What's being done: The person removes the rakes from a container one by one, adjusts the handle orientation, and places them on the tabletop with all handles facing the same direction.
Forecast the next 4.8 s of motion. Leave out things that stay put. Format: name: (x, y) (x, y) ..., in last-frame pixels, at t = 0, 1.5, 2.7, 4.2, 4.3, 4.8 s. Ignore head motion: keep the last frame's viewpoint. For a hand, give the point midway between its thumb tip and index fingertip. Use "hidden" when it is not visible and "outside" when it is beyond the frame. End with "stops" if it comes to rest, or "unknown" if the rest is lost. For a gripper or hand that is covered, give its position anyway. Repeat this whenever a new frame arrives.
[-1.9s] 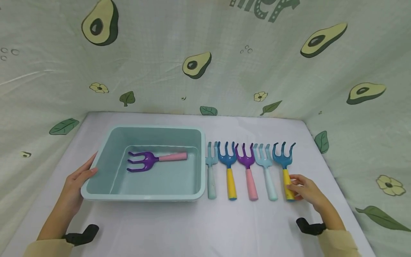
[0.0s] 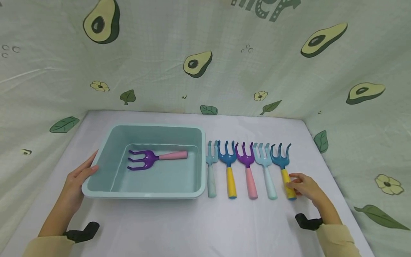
right hand: (293, 182) (247, 151) (168, 151) (171, 166) (171, 167) (171, 170)

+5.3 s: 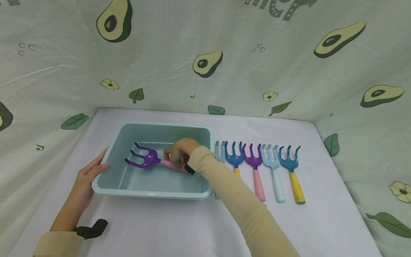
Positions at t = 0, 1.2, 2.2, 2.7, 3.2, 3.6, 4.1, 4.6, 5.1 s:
purple rake with pink handle: (159, 161) (155, 143) (200, 139) (234, 148) (275, 157) (301, 164) (317, 172) (318, 174) (314, 176)
right hand: (175, 167) (171, 154) (214, 155) (246, 166) (283, 174) (309, 181) (324, 187) stops

